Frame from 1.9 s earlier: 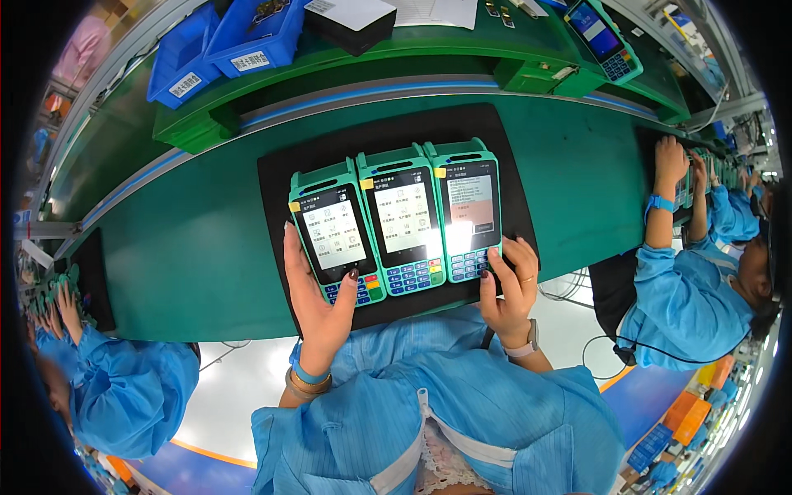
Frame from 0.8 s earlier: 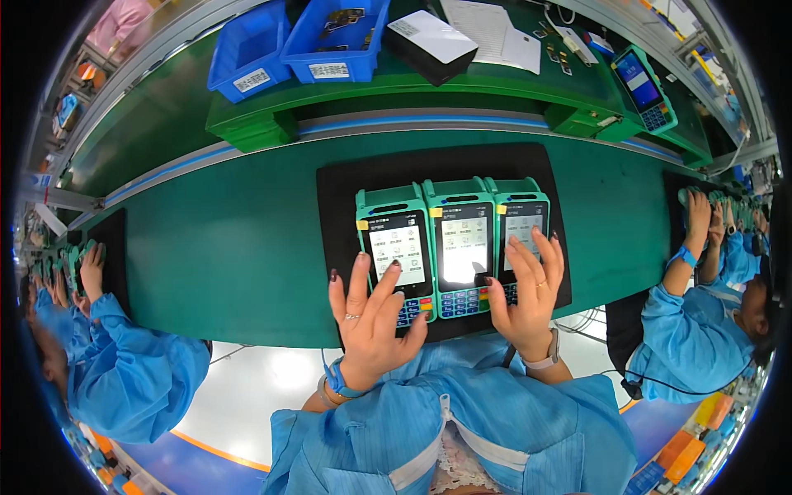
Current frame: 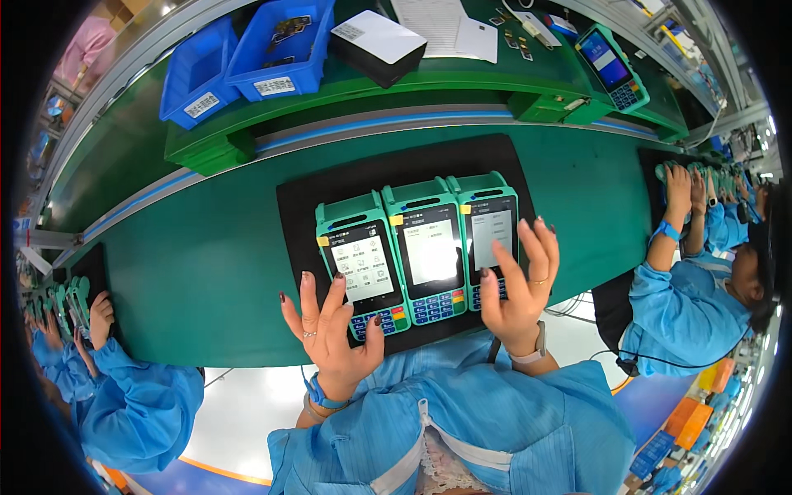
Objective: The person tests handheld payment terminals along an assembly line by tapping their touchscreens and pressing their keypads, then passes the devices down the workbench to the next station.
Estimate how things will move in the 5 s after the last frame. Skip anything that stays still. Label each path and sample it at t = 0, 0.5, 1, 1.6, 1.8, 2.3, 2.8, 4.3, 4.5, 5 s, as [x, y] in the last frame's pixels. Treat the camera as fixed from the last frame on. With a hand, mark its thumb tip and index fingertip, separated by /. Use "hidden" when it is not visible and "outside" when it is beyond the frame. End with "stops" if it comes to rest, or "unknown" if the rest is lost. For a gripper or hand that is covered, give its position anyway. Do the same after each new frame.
green payment terminal: [361, 266] [361, 266] [367, 270] [668, 220] [668, 220] [668, 220] [668, 220] hidden hidden hidden
green payment terminal: [428, 254] [428, 254] [429, 251] [645, 198] [645, 198] [645, 198] [645, 198] hidden hidden hidden
green payment terminal: [490, 239] [490, 239] [496, 236] [662, 199] [662, 199] [662, 199] [662, 199] hidden hidden hidden
black foam mat: [406, 245] [406, 245] [421, 238] [652, 210] [652, 210] [652, 210] [652, 210] hidden hidden hidden
green payment terminal: hidden hidden hidden hidden hidden [110, 295] [105, 312] [394, 264] stops
green payment terminal: hidden hidden hidden hidden hidden [120, 309] [119, 314] [462, 258] stops
black foam mat: hidden hidden [147, 300] [147, 300] [147, 300] [147, 300] [138, 304] [420, 250] stops
left hand: [367, 318]/[350, 311] [401, 308]/[379, 298] [305, 310]/[297, 282] [520, 251]/[540, 228] [475, 269]/[504, 236] [188, 345]/[161, 339] [164, 341]/[146, 329] [383, 287]/[357, 248] [379, 291]/[354, 250] [376, 287]/[356, 249]
right hand: [489, 274]/[497, 246] [506, 273]/[508, 248] [511, 284]/[514, 263] [541, 312]/[547, 297] [536, 312]/[543, 297] [458, 313]/[466, 300] [431, 320]/[435, 310] [457, 326]/[474, 261] [448, 319]/[456, 268] [454, 322]/[466, 266]

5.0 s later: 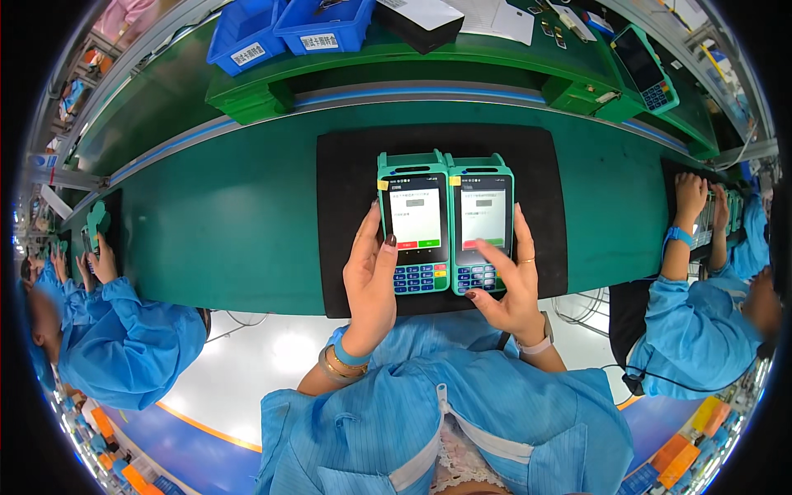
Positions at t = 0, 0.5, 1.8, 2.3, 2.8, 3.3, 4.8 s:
left hand: [393, 246]/[378, 207] [402, 254]/[377, 207] [407, 263]/[404, 239] [407, 267]/[404, 246] [438, 260]/[424, 238] [320, 238]/[302, 209] [433, 258]/[462, 230]
right hand: [465, 292]/[484, 236] [462, 295]/[489, 233] [492, 275]/[508, 234] [492, 252]/[511, 212] [496, 251]/[507, 221] [499, 252]/[515, 219] [417, 282]/[422, 263]

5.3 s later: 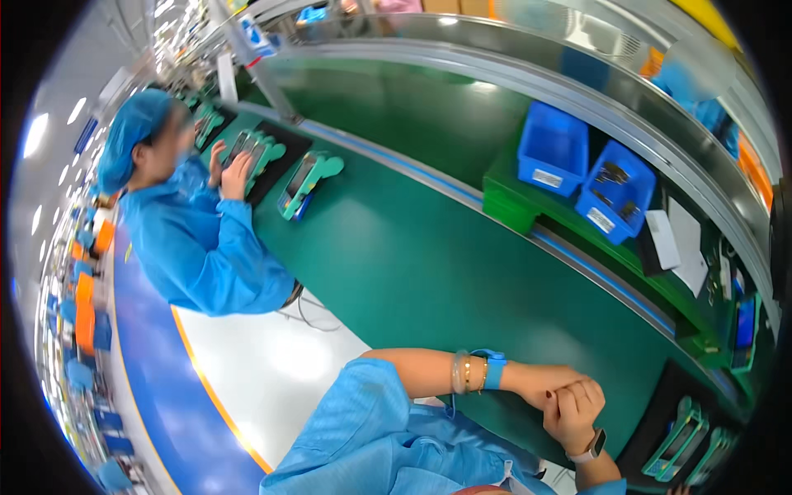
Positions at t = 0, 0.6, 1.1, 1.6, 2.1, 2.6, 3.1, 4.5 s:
green payment terminal: [307, 183] [307, 183] [307, 183] [307, 183] [307, 183] [306, 182] [312, 191] [572, 344]
left hand: [558, 410]/[591, 395] [562, 406]/[587, 392] [564, 404]/[587, 388] [569, 398]/[588, 385] [465, 300]/[481, 265] [303, 202]/[272, 177] [321, 214]/[286, 179] [543, 390]/[537, 350]
right hand: [547, 394]/[556, 396] [565, 392]/[567, 392] [566, 390]/[568, 389] [567, 385]/[570, 386] [551, 375]/[547, 367] [552, 371]/[548, 362] [549, 366]/[547, 359] [555, 387]/[601, 341]

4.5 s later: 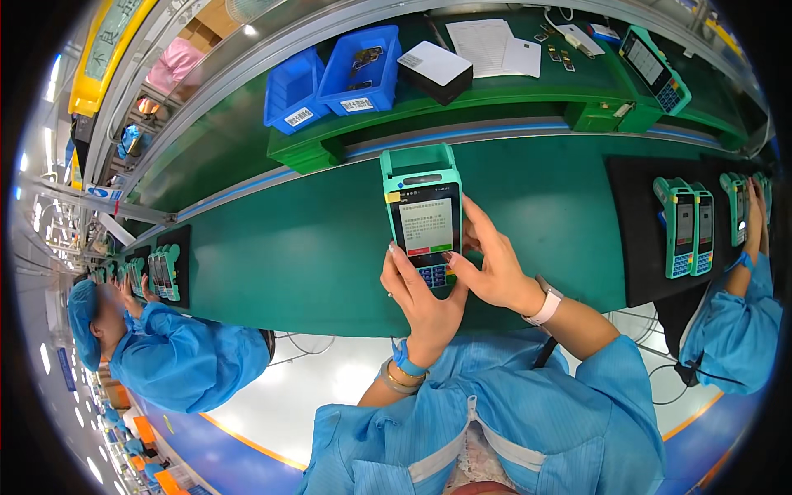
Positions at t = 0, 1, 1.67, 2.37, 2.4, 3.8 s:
green payment terminal: [424, 217] [422, 232] [421, 235] [422, 233] [421, 234] [411, 238]
left hand: [457, 270]/[394, 244] [403, 264]/[394, 234] [409, 259]/[391, 227] [410, 258]/[393, 227] [408, 259]/[392, 228] [385, 243]/[380, 224]
right hand: [450, 262]/[460, 192] [448, 260]/[450, 200] [449, 261]/[446, 200] [450, 260]/[448, 201] [450, 260]/[448, 201] [447, 274]/[441, 203]

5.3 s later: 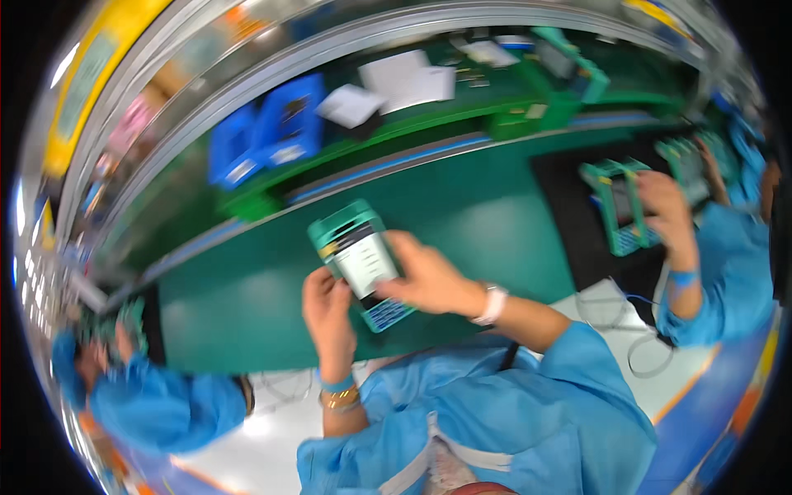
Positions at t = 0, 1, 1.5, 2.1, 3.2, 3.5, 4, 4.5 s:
green payment terminal: [363, 265] [586, 176] [590, 181] [589, 202] [564, 188] stops
left hand: [343, 283]/[335, 268] [411, 295]/[411, 281] [418, 299]/[420, 285] [442, 298]/[442, 281] [484, 342]/[493, 332] [486, 341]/[487, 334] [485, 340]/[488, 333] [488, 331]/[489, 329]
right hand: [380, 288]/[379, 235] [564, 193]/[597, 164] [573, 207]/[603, 176] [600, 223]/[621, 189] [396, 248]/[381, 226] [398, 250]/[383, 227] [398, 248]/[383, 226] [396, 243]/[384, 224]

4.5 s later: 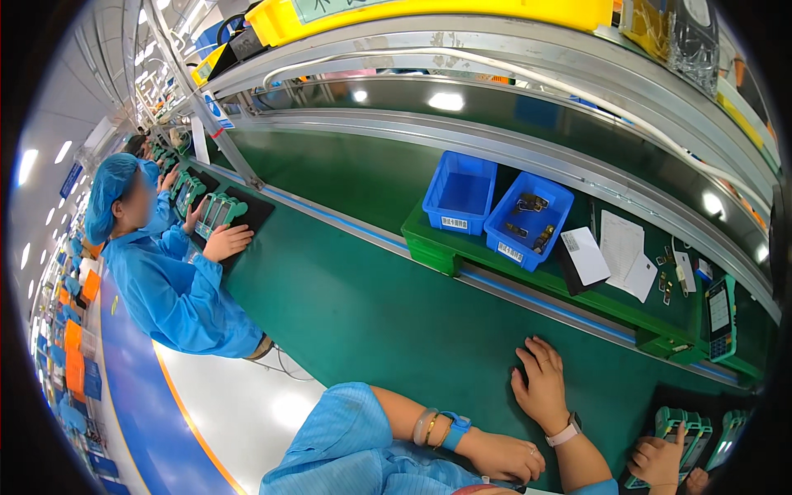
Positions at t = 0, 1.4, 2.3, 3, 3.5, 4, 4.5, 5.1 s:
black foam mat: [233, 225] [310, 275] [391, 363] [517, 407] stops
green payment terminal: hidden [255, 254] [322, 336] [460, 389] [472, 393] stops
green payment terminal: hidden [273, 264] [360, 347] [508, 405] [519, 410] stops
green payment terminal: hidden [295, 277] [405, 362] [550, 423] [564, 422] stops
left hand: [516, 484]/[517, 482] [313, 354]/[311, 332] [462, 435]/[462, 417] [426, 382]/[421, 346] [452, 405]/[460, 359] stops
right hand: [517, 373]/[522, 353] [518, 366]/[521, 347] [525, 377]/[532, 354] [598, 421]/[614, 404] [558, 436]/[592, 416] [519, 455]/[542, 439] [488, 445]/[511, 427] [561, 441]/[592, 423]

